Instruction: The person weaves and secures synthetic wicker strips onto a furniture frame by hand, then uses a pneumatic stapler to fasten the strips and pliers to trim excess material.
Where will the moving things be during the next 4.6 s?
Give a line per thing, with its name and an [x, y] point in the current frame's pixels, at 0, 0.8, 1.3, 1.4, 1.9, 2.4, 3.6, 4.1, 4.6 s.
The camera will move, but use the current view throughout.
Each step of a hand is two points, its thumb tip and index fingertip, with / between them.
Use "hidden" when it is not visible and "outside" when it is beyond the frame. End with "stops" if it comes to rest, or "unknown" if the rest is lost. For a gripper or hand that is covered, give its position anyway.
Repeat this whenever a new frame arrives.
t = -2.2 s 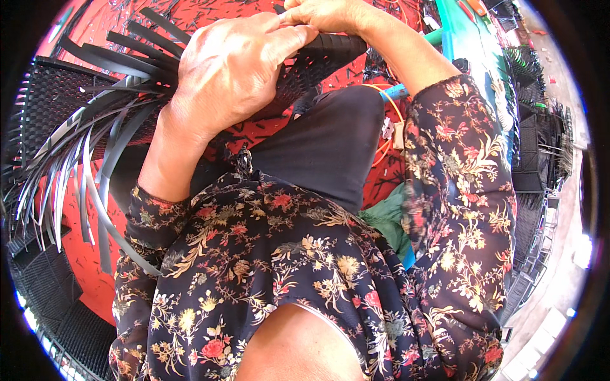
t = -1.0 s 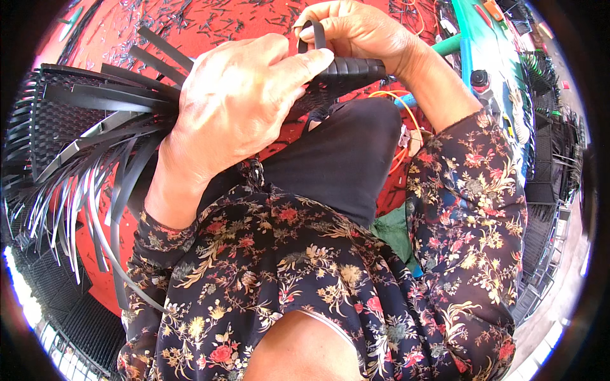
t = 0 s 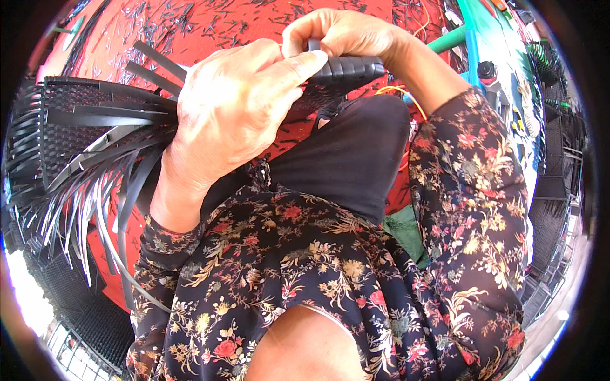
black woven wicker furniture frame: [164, 114] [154, 107] [163, 115] [168, 112] [171, 110] [174, 111] [170, 120] [176, 119] [172, 121]
left hand: [292, 87]/[321, 54] [288, 84]/[310, 50] [292, 77]/[306, 54] [289, 73]/[303, 51] [288, 70]/[290, 53] [298, 79]/[295, 51] [303, 90]/[294, 71] [301, 86]/[289, 67] [300, 79]/[282, 67]
right hand: [306, 65]/[290, 62] [315, 55]/[280, 46] [316, 81]/[317, 62] [308, 78]/[309, 59] [301, 82]/[297, 69] [311, 83]/[299, 72] [317, 65]/[340, 67] [321, 78]/[304, 53] [298, 70]/[300, 57]

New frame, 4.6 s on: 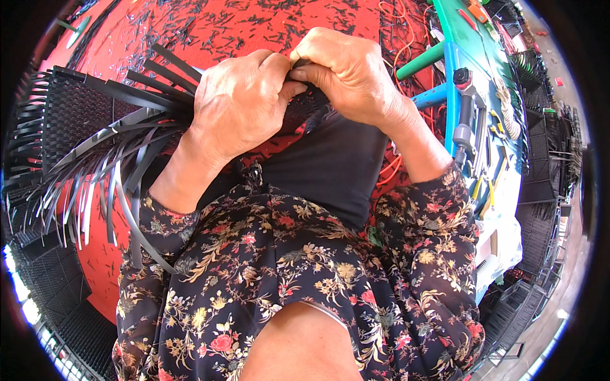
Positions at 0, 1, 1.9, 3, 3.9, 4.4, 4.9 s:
black woven wicker furniture frame: [179, 114] [183, 114] [242, 114] [170, 111] [174, 124] [189, 100] [208, 106]
grey pneumatic stapler: [466, 112] [466, 112] [466, 112] [495, 89] [386, 121] [433, 144] [491, 118]
left hand: [296, 83]/[281, 72] [290, 79]/[293, 65] [257, 62]/[259, 51] [283, 71]/[282, 55] [287, 75]/[296, 59] [312, 74]/[313, 70] [302, 76]/[303, 58]
right hand: [295, 74]/[297, 63] [289, 53]/[294, 60] [445, 102]/[451, 101] [486, 110]/[484, 105] [395, 201]/[392, 181] [442, 195]/[428, 181] [486, 122]/[480, 119]

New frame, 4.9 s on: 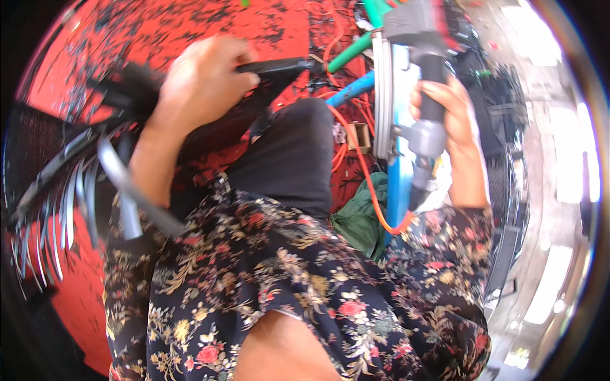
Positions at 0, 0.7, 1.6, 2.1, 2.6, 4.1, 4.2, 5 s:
black woven wicker furniture frame: [162, 114] [192, 120] [126, 113] [128, 112] [130, 108] [116, 111] [118, 110] [132, 121]
grey pneumatic stapler: [427, 81] [412, 63] stops
yellow-handled pliers: hidden hidden [384, 72] [310, 54] [447, 108] [451, 158] stops
left hand: [250, 74]/[250, 57] [193, 73]/[188, 32] [241, 47]/[245, 45] [249, 44]/[249, 43] [246, 68]/[264, 35] [244, 60]/[248, 46] [246, 58]/[249, 45] [251, 77]/[244, 61]
right hand: [423, 87]/[417, 86] [423, 98]/[436, 99] [372, 95]/[384, 60] [322, 86]/[321, 42] [430, 115]/[440, 114] [279, 33]/[286, 47] [283, 28]/[289, 42] outside/[263, 3]

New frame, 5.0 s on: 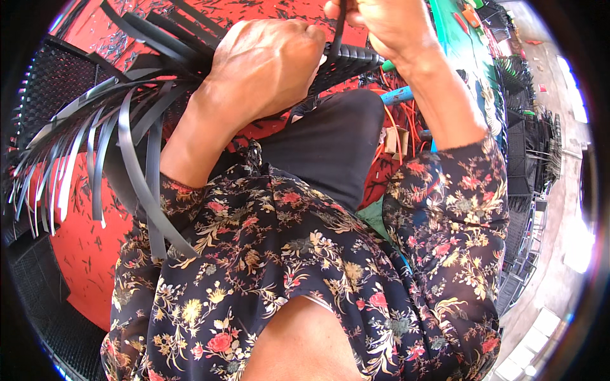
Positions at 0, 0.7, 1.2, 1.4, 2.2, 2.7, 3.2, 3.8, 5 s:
black woven wicker furniture frame: [181, 81] [184, 73] [177, 72] [176, 72] [170, 75] [163, 87] [155, 93] [164, 81] [180, 89]
left hand: [311, 58]/[307, 42] [303, 50]/[323, 33] [295, 54]/[323, 36] [297, 58]/[326, 37] [299, 92]/[333, 42] [297, 108]/[332, 54] [287, 87]/[316, 50] [288, 69]/[317, 40] [308, 72]/[305, 52]
right hand: outside [295, 18]/[304, 16] [310, 22]/[297, 10] [333, 38]/[305, 28] [319, 50]/[306, 44] [312, 64]/[298, 54] [314, 50]/[279, 37] [315, 73]/[321, 67] [321, 40]/[321, 37]

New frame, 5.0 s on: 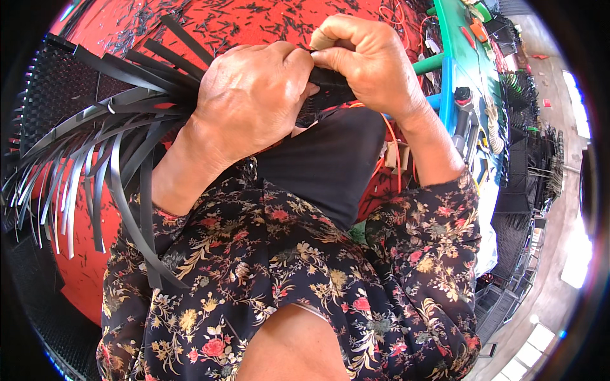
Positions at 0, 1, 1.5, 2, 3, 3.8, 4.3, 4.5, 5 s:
black woven wicker furniture frame: [181, 100] [221, 105] [172, 99] [187, 66] [196, 103] [206, 102] [266, 117] [260, 109] [232, 113]
grey pneumatic stapler: [463, 119] [463, 119] [456, 127] [474, 109] [432, 128] [447, 147] [465, 143] [461, 130] [464, 144]
yellow-handled pliers: [478, 187] [478, 187] [478, 187] [478, 187] [478, 187] [478, 187] [478, 187] [478, 187] [469, 202]
left hand: [304, 87]/[300, 68] [287, 71]/[296, 57] [283, 84]/[290, 65] [278, 56]/[280, 43] [317, 68]/[348, 36] [315, 74]/[346, 40] [299, 71]/[299, 55] [275, 64]/[275, 44] [256, 71]/[270, 35]
right hand: [318, 55]/[318, 53] [432, 76]/[441, 74] [447, 120]/[458, 129] [470, 106]/[471, 110] [421, 190]/[420, 191] [451, 171]/[435, 156] [450, 139]/[473, 136] [443, 128]/[464, 126] [465, 193]/[477, 187]

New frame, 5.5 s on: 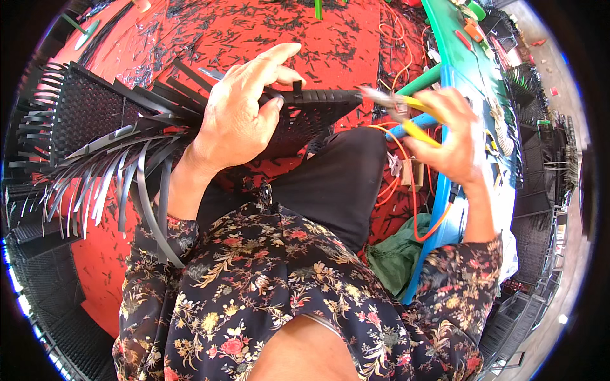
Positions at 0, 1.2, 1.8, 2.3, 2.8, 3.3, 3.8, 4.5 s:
black woven wicker furniture frame: [186, 129] [191, 121] [191, 121] [191, 118] [203, 130] [209, 128] [204, 127] [196, 129]
yellow-handled pliers: [405, 112] hidden [470, 190] [470, 190] hidden hidden hidden hidden
left hand: [267, 99]/[293, 45] [293, 67]/[295, 27] [300, 59]/[290, 21] [308, 101]/[301, 95] [314, 118]/[306, 107] [311, 120]/[311, 106] [311, 110]/[327, 97] [300, 122]/[322, 104]
right hand: [413, 133]/[420, 97] [459, 131]/[465, 123] [313, 85]/[321, 81] [350, 55]/[348, 80] [342, 64]/[352, 86] [312, 52]/[331, 59] [297, 79]/[312, 86] [324, 94]/[303, 93]

